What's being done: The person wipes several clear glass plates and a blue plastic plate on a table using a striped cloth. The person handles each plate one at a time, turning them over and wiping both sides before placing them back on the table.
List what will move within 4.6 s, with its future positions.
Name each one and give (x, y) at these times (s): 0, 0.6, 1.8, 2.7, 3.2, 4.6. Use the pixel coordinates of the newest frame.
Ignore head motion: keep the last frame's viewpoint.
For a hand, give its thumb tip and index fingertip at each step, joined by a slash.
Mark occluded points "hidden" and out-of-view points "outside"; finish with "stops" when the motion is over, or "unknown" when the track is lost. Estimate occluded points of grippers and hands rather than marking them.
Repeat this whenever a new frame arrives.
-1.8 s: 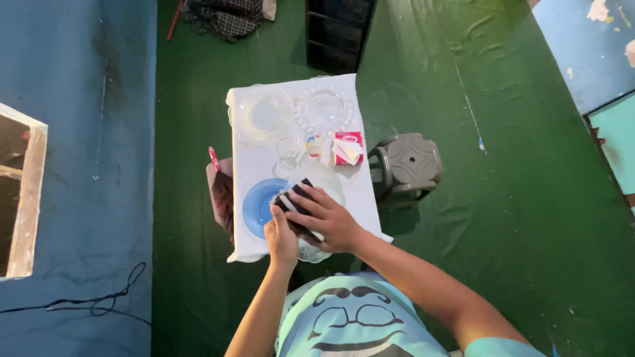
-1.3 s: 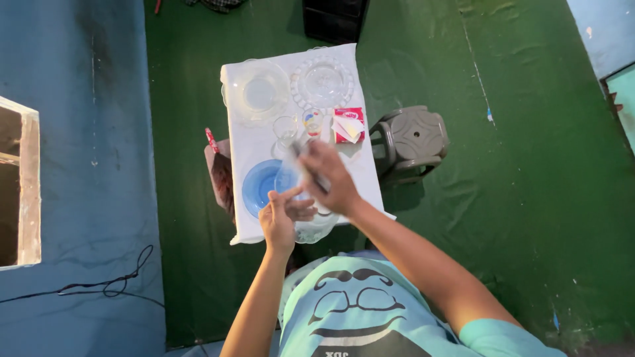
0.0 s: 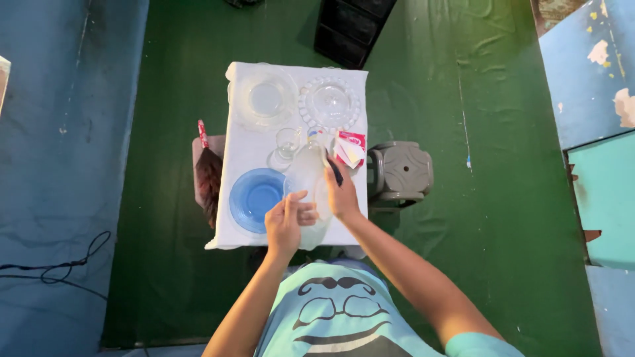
clear scalloped glass plate: (309, 196) (327, 203) (307, 217) (290, 190) (298, 196) (312, 216)
black and white striped cloth: (332, 168) (358, 184) (292, 183) (319, 194) (308, 210) (289, 186)
left hand: (292, 193)/(306, 194) (300, 233)/(314, 219) (258, 212)/(279, 191) (252, 203)/(258, 180) (257, 206)/(266, 183) (265, 213)/(284, 197)
right hand: (328, 170)/(328, 159) (363, 176)/(353, 177) (290, 205)/(281, 183) (317, 210)/(315, 187) (305, 225)/(300, 200) (292, 208)/(280, 185)

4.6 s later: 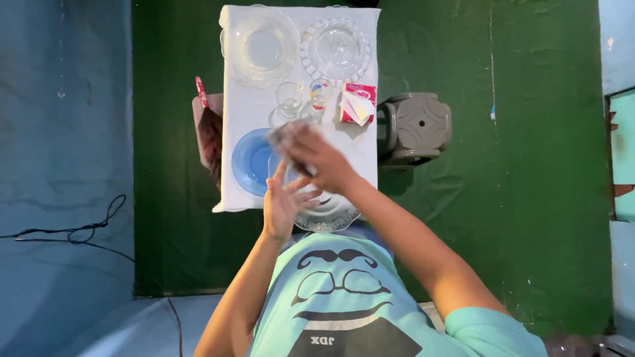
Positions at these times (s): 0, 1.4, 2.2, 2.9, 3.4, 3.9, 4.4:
clear scalloped glass plate: (316, 179) (286, 156) (319, 175) (306, 165) (322, 157) (322, 162) (301, 157)
black and white striped cloth: (291, 148) (311, 160) (293, 147) (324, 155) (317, 128) (286, 163) (298, 181)
left hand: (267, 178)/(287, 160) (241, 168)/(253, 144) (272, 172)/(289, 154) (262, 167)/(272, 147) (274, 159)/(290, 138) (269, 161)/(282, 144) (256, 162)/(268, 137)
right hand: (295, 171)/(280, 147) (309, 179)/(303, 154) (289, 177)/(281, 140) (322, 173)/(315, 151) (308, 145)/(308, 113) (282, 189)/(271, 160) (299, 202)/(284, 178)

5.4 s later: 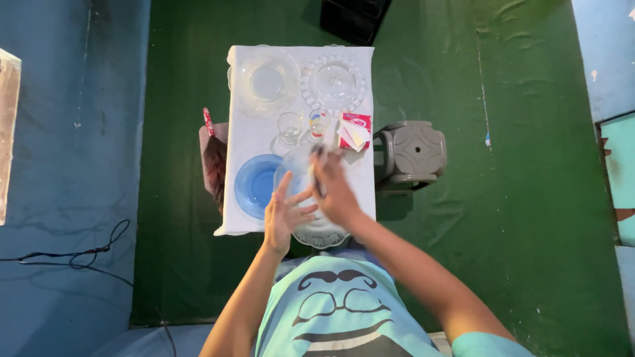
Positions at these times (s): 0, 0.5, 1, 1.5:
clear scalloped glass plate: (316, 194) (299, 182) (307, 187) (310, 191)
black and white striped cloth: (319, 171) (302, 213) (296, 217) (297, 202)
left hand: (274, 190)/(289, 174) (258, 186)/(267, 167) (262, 189)/(274, 170) (265, 191)/(279, 171)
right hand: (310, 184)/(310, 154) (301, 233)/(291, 207) (297, 241)/(286, 215) (305, 221)/(289, 194)

